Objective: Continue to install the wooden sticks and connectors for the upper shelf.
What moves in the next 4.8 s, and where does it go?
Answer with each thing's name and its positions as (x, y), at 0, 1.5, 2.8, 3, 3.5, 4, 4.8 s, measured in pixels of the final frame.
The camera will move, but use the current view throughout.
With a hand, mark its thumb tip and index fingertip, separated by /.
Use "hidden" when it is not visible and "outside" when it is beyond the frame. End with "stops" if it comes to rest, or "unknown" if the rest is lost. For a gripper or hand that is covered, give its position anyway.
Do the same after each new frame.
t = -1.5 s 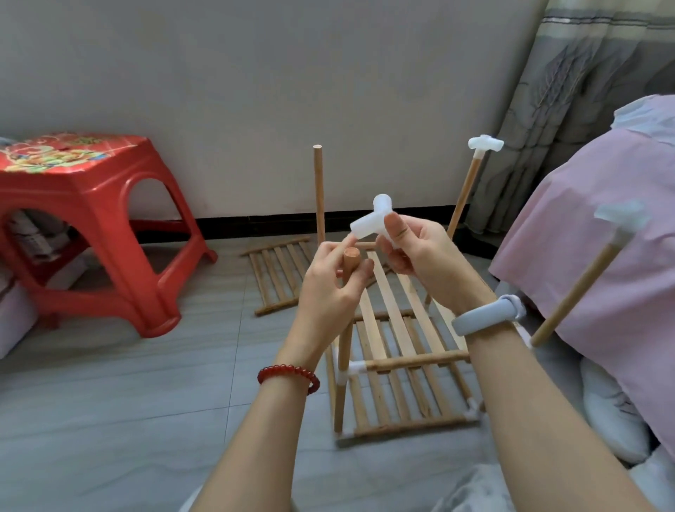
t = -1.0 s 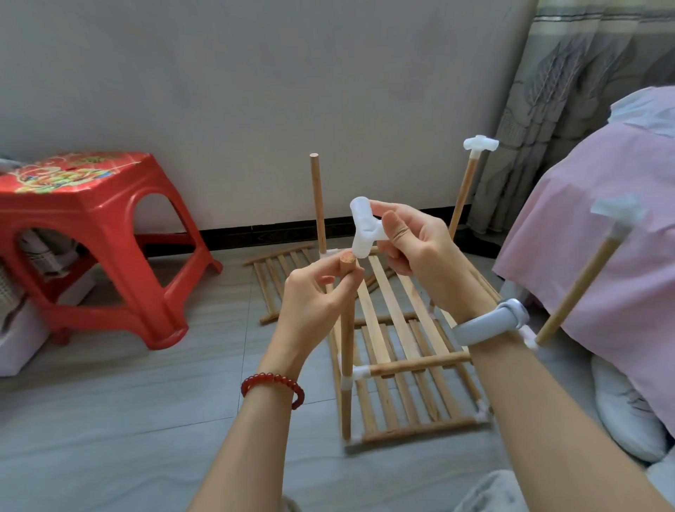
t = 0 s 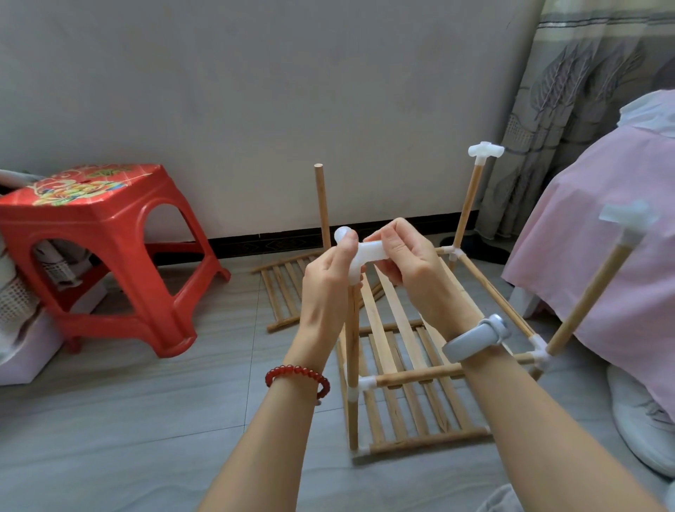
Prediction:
white plastic three-way connector: (359, 251) (652, 258) hidden hidden (658, 244) stops
white plastic three-way connector: hidden (487, 259) (438, 258) (437, 236) (390, 213) (375, 215) (369, 230)
wooden rack frame: (422, 338) (476, 307) (440, 271) (445, 277) (438, 306) (426, 322) (435, 324)
left hand: (353, 231)/(378, 262) (625, 270)/(615, 233) (381, 230)/(380, 238) (380, 234)/(379, 242) (360, 272)/(360, 282) (359, 278)/(360, 285) (347, 248)/(347, 219)
right hand: (375, 230)/(367, 245) (643, 224)/(656, 244) (446, 254)/(451, 253) (444, 239)/(451, 230) (399, 215)/(382, 216) (389, 216)/(384, 209) (390, 214)/(371, 217)

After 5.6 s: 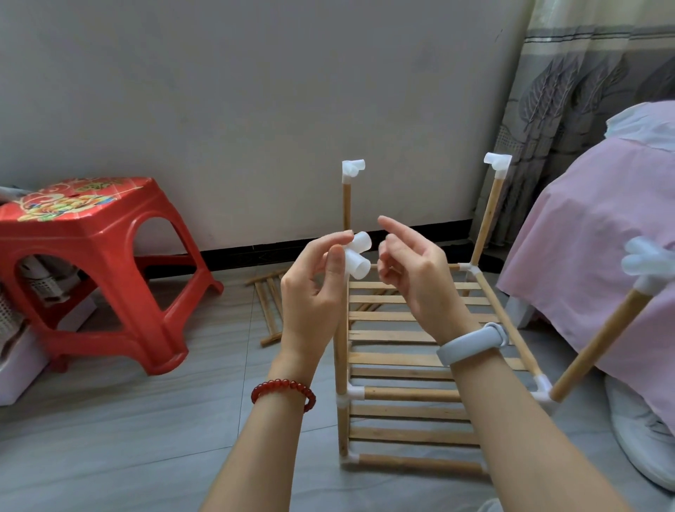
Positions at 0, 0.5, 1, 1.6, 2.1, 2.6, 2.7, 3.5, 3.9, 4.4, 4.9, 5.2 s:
white plastic three-way connector: (355, 255) (371, 257) (377, 263) (601, 227) stops
wooden rack frame: (427, 340) (427, 340) (427, 340) (441, 344) (438, 343) (480, 317) (478, 313) (418, 316) (419, 315) (420, 321) stops
slatted wooden shelf panel: (274, 304) (274, 304) (274, 304) (274, 304) (274, 304) (274, 304) (274, 304) (274, 304) (274, 304) (274, 304) (276, 301) (258, 313)
left hand: (337, 245)/(350, 236) (359, 244)/(368, 248) (372, 249)/(374, 243) (348, 268)/(331, 230) (300, 336)/(295, 314) (442, 351)/(449, 324) (456, 348)/(462, 322) (428, 357)/(424, 354) (330, 358)/(333, 345) (205, 392)/(203, 374) (253, 407)/(231, 386) (246, 412)/(232, 389)
right hand: (387, 237)/(377, 217) (379, 350)/(369, 331) (369, 391)/(373, 356) (320, 358)/(330, 343) (348, 351)/(355, 350) (571, 356)/(575, 349) (575, 351)/(586, 342) (530, 329)/(533, 330) (393, 366)/(391, 373) (262, 367)/(260, 360) (281, 336)/(278, 328) (247, 344)/(244, 343)

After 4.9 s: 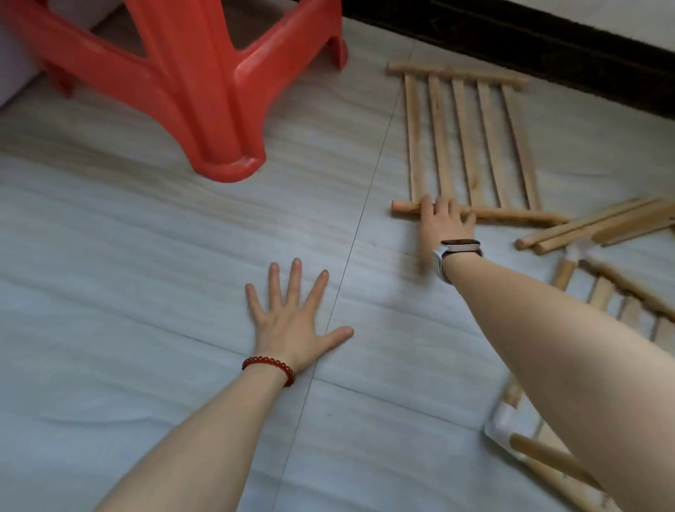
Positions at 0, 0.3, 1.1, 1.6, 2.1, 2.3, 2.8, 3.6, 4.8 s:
wooden rack frame: (601, 369) (601, 369) (601, 369) (601, 369) (601, 369) (601, 369) outside outside outside
slatted wooden shelf panel: (467, 145) (432, 158) hidden hidden hidden hidden hidden hidden hidden
left hand: (351, 328)/(323, 266) (334, 321)/(321, 267) unknown
right hand: (436, 219)/(431, 197) (376, 208)/(369, 200) unknown

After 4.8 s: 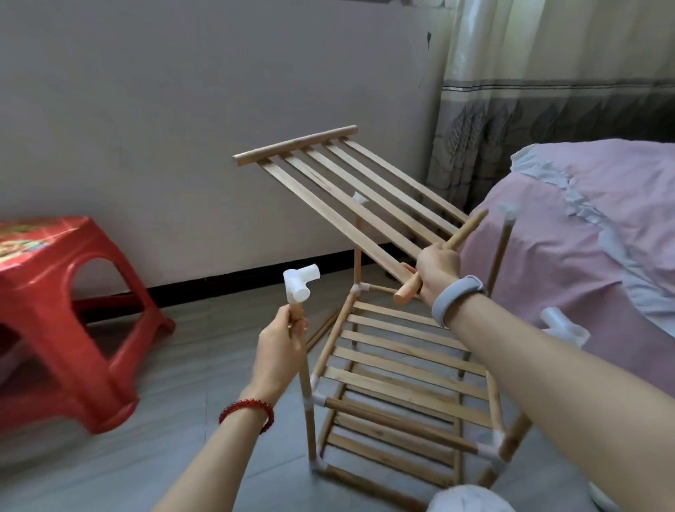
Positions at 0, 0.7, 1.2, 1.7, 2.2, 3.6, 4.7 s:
wooden rack frame: (406, 369) (395, 379) (402, 383) stops
slatted wooden shelf panel: (364, 206) (392, 228) (439, 313) (415, 351) (408, 344) (426, 324) (423, 325)
left hand: (299, 319)/(305, 320) (304, 287)/(321, 296) (300, 301)/(325, 298) (301, 304)/(324, 299) (299, 295)/(323, 290) (265, 283)/(279, 271) (281, 281)/(294, 268)
right hand: (438, 246)/(421, 252) (421, 297)/(414, 295) (435, 339)/(427, 343) (423, 403)/(424, 412) (379, 394)/(375, 382) (367, 335)/(385, 330) (367, 310)/(381, 307)

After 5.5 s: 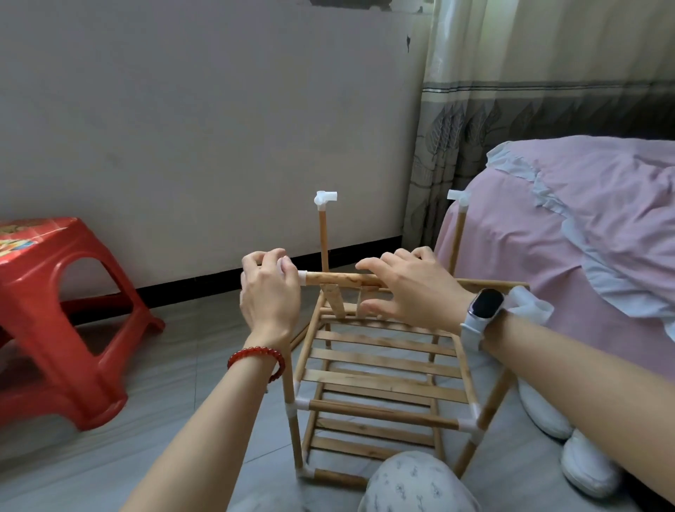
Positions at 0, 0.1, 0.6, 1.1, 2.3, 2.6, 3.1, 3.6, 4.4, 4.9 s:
white plastic three-way connector: (324, 198) (324, 198) (324, 198) (324, 198) (324, 198) (324, 198) (324, 198) (324, 198) (245, 275) (248, 298)
wooden rack frame: (382, 364) (382, 364) (382, 364) (382, 364) (382, 364) (388, 371) (383, 371) (349, 360) (365, 363) (354, 367)
slatted wooden shelf panel: (390, 298) (389, 298) (385, 297) (381, 296) (383, 300) (388, 301) (378, 307) (412, 285) (423, 295) (399, 257)
left hand: (282, 257)/(282, 251) (300, 256)/(301, 243) (493, 282)/(477, 271) (488, 294)/(478, 280) (477, 292)/(470, 290) (448, 296)/(440, 282) (337, 288)/(323, 300) (471, 290)/(466, 298) (234, 274)/(242, 262) (236, 291)/(256, 303)
right hand: (358, 293)/(358, 265) (404, 271)/(399, 261) (517, 310)/(505, 306) (535, 284)/(531, 304) (494, 262)/(483, 274) (500, 251)/(496, 272) (415, 285)/(417, 294) (462, 245)/(448, 237) (362, 365)/(366, 356) (310, 283)/(316, 281)

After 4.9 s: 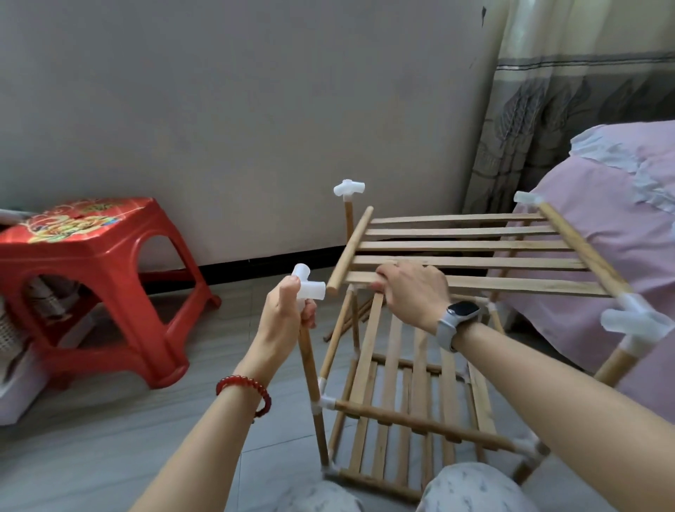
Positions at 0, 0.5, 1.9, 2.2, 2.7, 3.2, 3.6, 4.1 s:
white plastic three-way connector: (306, 285) (319, 291) (608, 281) stops
white plastic three-way connector: (348, 189) (348, 189) (318, 234) (304, 235) (316, 289) (315, 275) (326, 268) (344, 270)
wooden rack frame: (417, 369) (417, 369) (429, 344) (420, 348) (429, 355) (416, 356) stops
slatted wooden shelf panel: (469, 253) (457, 247) (454, 228) (447, 235) (438, 234) (432, 231) (438, 230) (442, 230)
left hand: (301, 278)/(317, 291) (314, 284)/(326, 296) (307, 241)/(330, 220) (290, 236)/(316, 221) (323, 256)/(328, 264) (308, 240)/(318, 253) (308, 238)/(318, 250) (321, 239)/(331, 250)
right hand: (370, 275)/(375, 272) (358, 256)/(365, 261) (365, 251)/(388, 254) (363, 268)/(362, 259) (424, 290)/(408, 275) (339, 274)/(342, 272) (347, 274)/(351, 272) (349, 271)/(352, 268)

